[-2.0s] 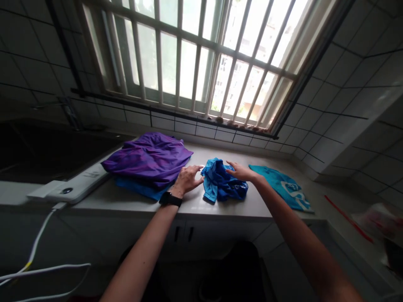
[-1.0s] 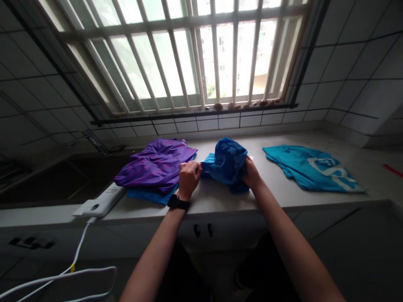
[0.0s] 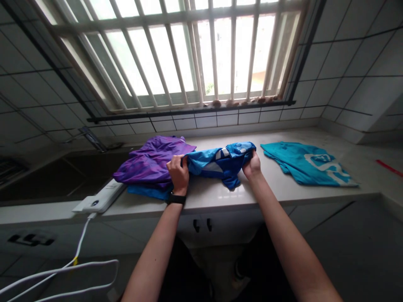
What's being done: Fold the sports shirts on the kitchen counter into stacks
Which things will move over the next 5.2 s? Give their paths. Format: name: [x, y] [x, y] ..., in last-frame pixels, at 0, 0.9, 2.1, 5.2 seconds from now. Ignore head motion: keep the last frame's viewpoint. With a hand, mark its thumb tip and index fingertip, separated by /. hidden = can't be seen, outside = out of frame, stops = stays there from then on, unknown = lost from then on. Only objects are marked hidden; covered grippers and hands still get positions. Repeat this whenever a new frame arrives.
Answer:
blue marathon shirt: [222, 163] [222, 169] [227, 163] [208, 190]
left hand: [184, 156]/[186, 159] [208, 174]/[206, 170] [206, 167]/[205, 163] [193, 167]/[194, 158]
right hand: [252, 141]/[240, 145] [218, 165]/[221, 164] [244, 144]/[241, 148] [220, 173]/[226, 162]

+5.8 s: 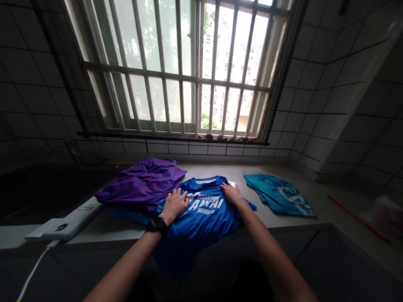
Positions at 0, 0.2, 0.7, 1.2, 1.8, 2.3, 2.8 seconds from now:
blue marathon shirt: [201, 216] [202, 216] [200, 219] [198, 218] [211, 233] [214, 223] [214, 224]
left hand: [186, 198]/[186, 194] [186, 198]/[186, 191] [174, 194]/[181, 186] [175, 188]/[179, 183] [189, 206]/[190, 200] [164, 205]/[167, 208] [166, 204]/[165, 206]
right hand: [223, 189]/[219, 186] [217, 195]/[222, 187] [218, 195]/[222, 188] [223, 195]/[222, 191] [231, 196]/[229, 190] [225, 191]/[219, 189] [223, 194]/[217, 191]

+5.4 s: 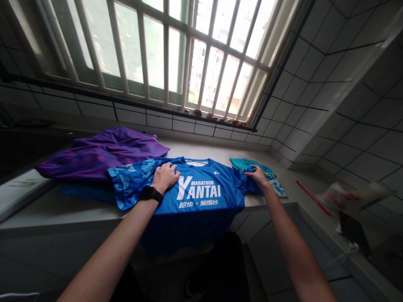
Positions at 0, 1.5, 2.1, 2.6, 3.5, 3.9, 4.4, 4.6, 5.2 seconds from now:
left hand: [177, 171]/[176, 169] [177, 171]/[176, 169] [176, 170]/[181, 166] [132, 174]/[123, 175] [169, 196]/[159, 193] [175, 195]/[166, 196] [175, 178]/[172, 180] [178, 165]/[176, 165] [173, 174]/[172, 171]

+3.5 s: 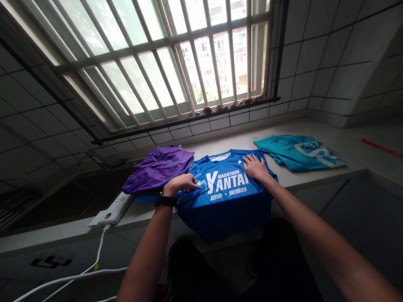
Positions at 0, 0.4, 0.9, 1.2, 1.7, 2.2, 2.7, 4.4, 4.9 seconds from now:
blue marathon shirt: [227, 189] [227, 188] [226, 189] [226, 189] [228, 189] [228, 191] [225, 180] [226, 180] [222, 178]
left hand: [201, 191]/[194, 190] [206, 190]/[199, 192] [202, 175]/[200, 178] [202, 163]/[201, 163] [201, 172]/[200, 170] [200, 171]/[196, 165] [193, 151]/[194, 147] [197, 173]/[202, 171] [189, 196]/[192, 193]
right hand: [245, 163]/[243, 157] [245, 163]/[243, 157] [245, 163]/[243, 157] [244, 163]/[242, 158] [244, 162]/[242, 157] [240, 161]/[242, 151] [238, 139]/[233, 139] [252, 164]/[246, 166] [266, 175]/[260, 175]

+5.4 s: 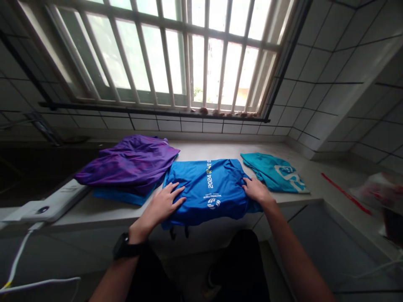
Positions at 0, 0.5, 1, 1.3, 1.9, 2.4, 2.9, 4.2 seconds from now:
left hand: [183, 196]/[184, 189] [182, 201]/[181, 200] [174, 189]/[173, 188] [178, 192]/[174, 191] [170, 219]/[183, 198] [162, 216]/[179, 213] [166, 177]/[166, 174] [184, 214]/[201, 206]
right hand: [244, 184]/[242, 178] [236, 164]/[230, 163] [239, 171]/[243, 166] [241, 160]/[239, 157] [227, 227]/[226, 220] [239, 210]/[236, 206] [253, 177]/[263, 163] unknown

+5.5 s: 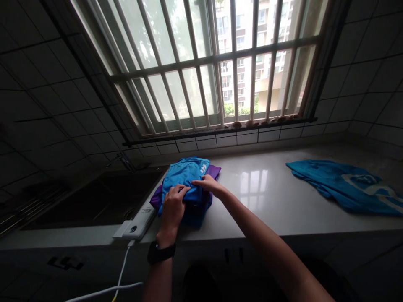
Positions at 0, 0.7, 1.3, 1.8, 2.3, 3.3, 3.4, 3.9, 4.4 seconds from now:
blue marathon shirt: [186, 180] [185, 186] [186, 188] [184, 192] stops
teal shirt with white print: [346, 187] [346, 187] [346, 187] [346, 187] [339, 186] [267, 195] [266, 194] [264, 197] [254, 193]
left hand: [179, 198]/[191, 188] [193, 197]/[196, 184] [205, 197]/[205, 192] [236, 208]/[230, 202] [237, 208]/[231, 203] [238, 210]/[234, 204] [238, 210]/[235, 202] [235, 213]/[229, 212] unknown
right hand: [190, 183]/[197, 184] [205, 196]/[200, 195] [238, 203]/[236, 201] [265, 182]/[260, 178] [304, 171]/[305, 165] [281, 195]/[279, 183] [283, 201]/[275, 189] [268, 211]/[263, 211] [288, 197]/[282, 187]

